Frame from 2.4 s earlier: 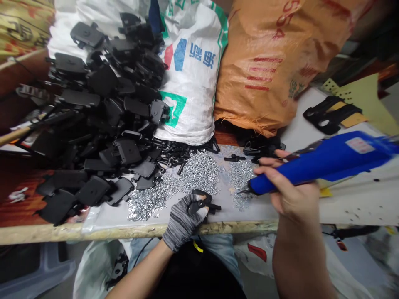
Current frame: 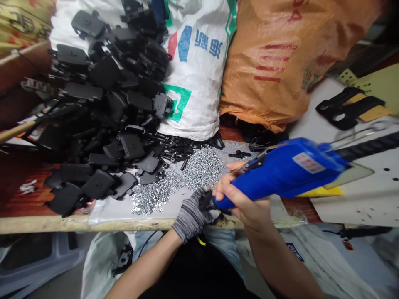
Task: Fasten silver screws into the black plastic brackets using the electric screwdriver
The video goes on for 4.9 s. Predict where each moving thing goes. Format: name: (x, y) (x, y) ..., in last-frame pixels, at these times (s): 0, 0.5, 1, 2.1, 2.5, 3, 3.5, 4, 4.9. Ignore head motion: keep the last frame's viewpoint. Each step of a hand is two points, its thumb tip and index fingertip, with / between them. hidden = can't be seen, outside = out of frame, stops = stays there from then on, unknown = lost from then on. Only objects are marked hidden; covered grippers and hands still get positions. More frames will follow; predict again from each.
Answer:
blue electric screwdriver: (281, 171) (340, 142) (344, 148) stops
black plastic bracket plate: (207, 200) (208, 197) (213, 204) (209, 178) (211, 200) (217, 201) (209, 203) (208, 202) (196, 195)
black plastic clamp piece: hidden hidden hidden (251, 194) (228, 220) (234, 225) (225, 224) (219, 205) (210, 202)
left hand: (219, 211)/(213, 193) (214, 205)/(203, 182) (213, 193)/(218, 188) (211, 188)/(207, 164) (220, 204)/(210, 201) (227, 208)/(224, 202) (212, 204)/(212, 198) (207, 197)/(204, 198) (206, 199)/(202, 190)
right hand: (225, 182)/(235, 165) (286, 149)/(303, 142) (230, 184)/(217, 181) (224, 170)/(220, 169) (221, 188)/(215, 177) (226, 194)/(220, 172) (213, 190)/(204, 178) (228, 163)/(221, 161) (204, 192)/(201, 190)

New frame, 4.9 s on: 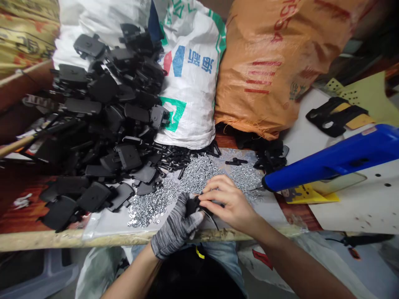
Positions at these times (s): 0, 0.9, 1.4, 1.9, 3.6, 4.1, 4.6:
blue electric screwdriver: (334, 158) (334, 158) (334, 158) (334, 158) (343, 146) (362, 157) (362, 157)
black plastic bracket plate: (193, 207) (149, 211) (166, 215) (204, 217) hidden hidden hidden
black plastic clamp piece: (207, 214) (163, 204) (183, 209) (222, 222) hidden hidden hidden
short black plastic pin: (232, 163) (232, 163) (232, 163) (232, 163) (232, 163) (228, 166) (215, 183)
left hand: (203, 211)/(199, 201) (156, 210)/(153, 200) (176, 216)/(175, 202) (209, 216)/(203, 215) unknown
right hand: (201, 204)/(197, 202) (179, 197)/(178, 198) (182, 211)/(179, 211) (283, 172)/(314, 159) (300, 152)/(330, 142) (230, 166)/(227, 165) (210, 184)/(213, 177)

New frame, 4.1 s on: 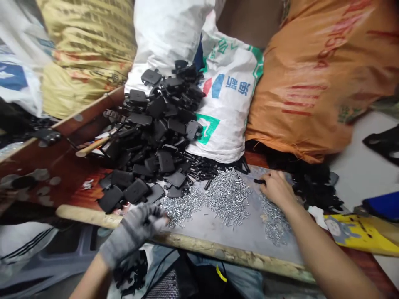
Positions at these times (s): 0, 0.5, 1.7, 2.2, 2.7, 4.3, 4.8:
blue electric screwdriver: (383, 205) (383, 205) (383, 205) (383, 205) (383, 205) (328, 196) outside
black plastic bracket plate: (176, 179) (178, 177) (221, 210) (233, 217) (233, 223) (232, 217) (236, 197)
short black plastic pin: (259, 181) (247, 195) (236, 221) (251, 223) (251, 227) (249, 228) hidden
left hand: (166, 209)/(164, 206) (181, 181)/(183, 174) (230, 219)/(228, 209) (242, 217)/(235, 209) (239, 223)/(238, 215) (238, 221)/(228, 203) unknown
right hand: (262, 182)/(259, 180) (242, 195)/(245, 189) (246, 218)/(236, 211) (265, 207)/(262, 205) (343, 209)/outside (271, 198)/(272, 182) (271, 162)/(270, 159)

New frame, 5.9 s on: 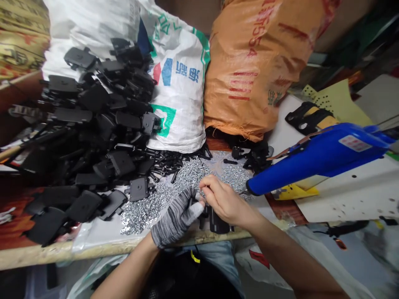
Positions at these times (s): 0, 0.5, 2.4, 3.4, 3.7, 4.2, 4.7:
blue electric screwdriver: (321, 158) (321, 158) (321, 158) (321, 158) (321, 158) (321, 158) (286, 153)
black plastic bracket plate: (203, 208) (199, 220) (179, 225) (147, 211) (146, 214) (156, 213) (179, 212)
black plastic clamp piece: (218, 221) (212, 236) (194, 229) (160, 205) (158, 203) (172, 204) (191, 202)
left hand: (204, 201)/(204, 201) (204, 215)/(201, 215) (187, 226)/(186, 211) (144, 210)/(143, 205) (148, 217)/(148, 206) (162, 215)/(163, 201) (181, 222)/(183, 214)
right hand: (205, 189)/(200, 189) (206, 210)/(197, 202) (191, 217)/(184, 215) (175, 202)/(171, 203) (171, 201)/(169, 202) (168, 210)/(166, 213) (266, 155)/(294, 151)

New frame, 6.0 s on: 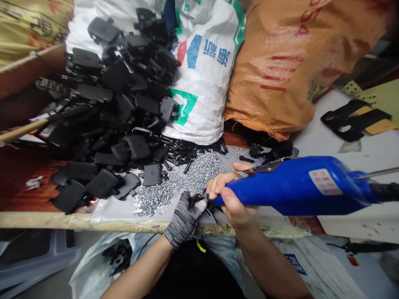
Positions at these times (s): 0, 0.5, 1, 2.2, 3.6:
blue electric screwdriver: (293, 186) (306, 181) (319, 177) hidden (304, 166)
black plastic bracket plate: (199, 202) (198, 202) (199, 203) (201, 186) (204, 175)
black plastic clamp piece: (213, 209) (212, 209) (217, 207) (201, 167) (216, 194)
left hand: (208, 200)/(197, 202) (207, 200)/(198, 201) (206, 206)/(198, 203) (201, 195)/(201, 161) (204, 180)/(205, 173)

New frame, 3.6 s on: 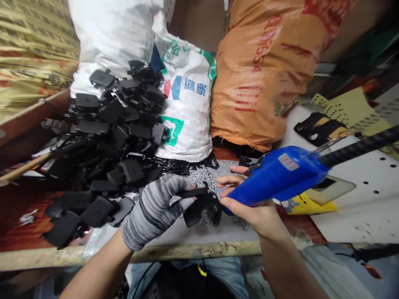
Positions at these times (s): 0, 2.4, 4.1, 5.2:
blue electric screwdriver: (276, 179) hidden (298, 182) (298, 182)
black plastic bracket plate: (193, 194) (205, 218) hidden hidden
black plastic bracket plate: (148, 198) (148, 198) (148, 198) (183, 200)
black plastic clamp piece: (204, 211) (214, 209) hidden hidden
short black plastic pin: (232, 175) (232, 175) (214, 169) hidden
left hand: (193, 198)/(193, 192) (201, 213)/(206, 206) unknown

